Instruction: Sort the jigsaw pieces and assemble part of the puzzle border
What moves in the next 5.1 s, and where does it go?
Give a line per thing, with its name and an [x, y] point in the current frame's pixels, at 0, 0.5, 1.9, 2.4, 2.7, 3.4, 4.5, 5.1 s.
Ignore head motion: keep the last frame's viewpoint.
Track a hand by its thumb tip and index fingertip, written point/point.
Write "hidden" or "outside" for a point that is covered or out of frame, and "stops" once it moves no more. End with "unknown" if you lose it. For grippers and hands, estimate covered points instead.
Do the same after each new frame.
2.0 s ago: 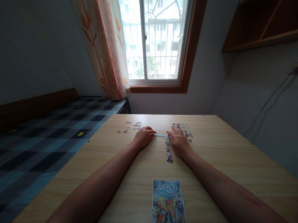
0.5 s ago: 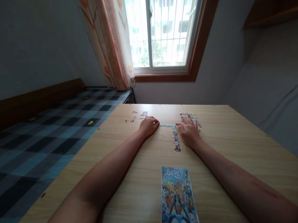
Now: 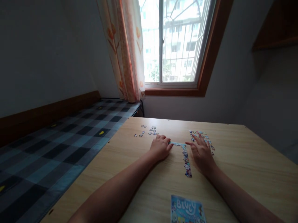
blue edge jigsaw piece: [143, 133] [143, 133] [143, 133] hidden hidden hidden hidden [164, 149]
left hand: [173, 144]/[170, 142] [174, 146]/[170, 145] [170, 141]/[168, 145] [141, 130]/[143, 128] [140, 133]/[143, 132] [142, 133]/[145, 135] [154, 151]/[155, 150] [164, 144]/[163, 146]

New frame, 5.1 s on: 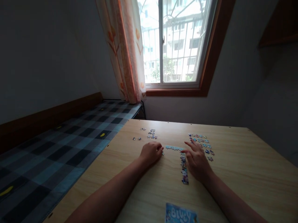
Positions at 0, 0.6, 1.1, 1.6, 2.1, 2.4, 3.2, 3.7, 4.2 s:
blue edge jigsaw piece: [162, 154] [163, 151] [163, 152] [164, 152] [164, 152] [167, 149] stops
left hand: [162, 148]/[161, 150] [159, 151]/[165, 151] [160, 152]/[165, 153] [160, 151]/[163, 151] [161, 151]/[162, 151] [164, 149]/[165, 149] [167, 148]/[167, 148] stops
right hand: [187, 151]/[181, 153] [187, 152]/[181, 153] [186, 152]/[180, 150] [183, 152]/[178, 149] [183, 151]/[178, 149] [182, 151]/[178, 149] [182, 151]/[178, 150] [184, 151]/[179, 150] [189, 150]/[184, 147]

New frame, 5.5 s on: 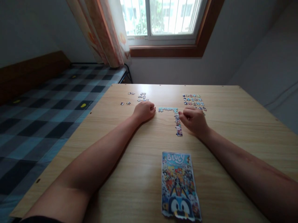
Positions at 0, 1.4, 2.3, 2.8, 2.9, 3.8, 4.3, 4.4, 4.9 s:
left hand: [154, 109]/[150, 113] [153, 111]/[159, 110] [140, 103]/[142, 102] [143, 103]/[144, 102] [143, 103]/[144, 102] [114, 95]/[115, 88] [105, 95]/[110, 94] [105, 95]/[109, 95] [110, 96]/[110, 98]

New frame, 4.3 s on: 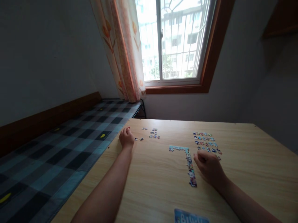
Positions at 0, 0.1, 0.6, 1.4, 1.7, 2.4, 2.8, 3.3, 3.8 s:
multicolored edge jigsaw piece: [151, 137] [151, 137] [151, 137] [151, 137] [151, 137] hidden hidden hidden [172, 151]
left hand: [126, 130]/[130, 128] [125, 130]/[128, 129] [129, 130]/[128, 130] [130, 127]/[127, 127] [136, 129]/[136, 127] [149, 143]/[149, 142] [152, 148]/[151, 147] [157, 156]/[157, 153] [169, 150]/[170, 149]
right hand: [196, 155]/[206, 164] [196, 155]/[206, 164] [196, 156]/[205, 165] [195, 156]/[203, 164] [195, 156]/[202, 163] [195, 156]/[200, 162] [195, 156]/[199, 162] [195, 156]/[200, 161] [195, 155]/[203, 162]

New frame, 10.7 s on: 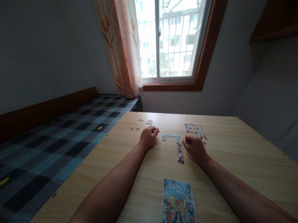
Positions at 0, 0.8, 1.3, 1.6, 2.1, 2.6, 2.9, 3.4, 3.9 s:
dark patterned jigsaw piece: [151, 121] [151, 121] [151, 121] [151, 121] [151, 121] hidden hidden hidden [158, 137]
left hand: [157, 130]/[158, 133] [152, 136]/[155, 138] [153, 134]/[155, 139] [153, 134]/[156, 138] [152, 131]/[154, 133] [149, 121]/[150, 120] [153, 124]/[154, 122] [161, 129]/[160, 132] [157, 139]/[159, 139]

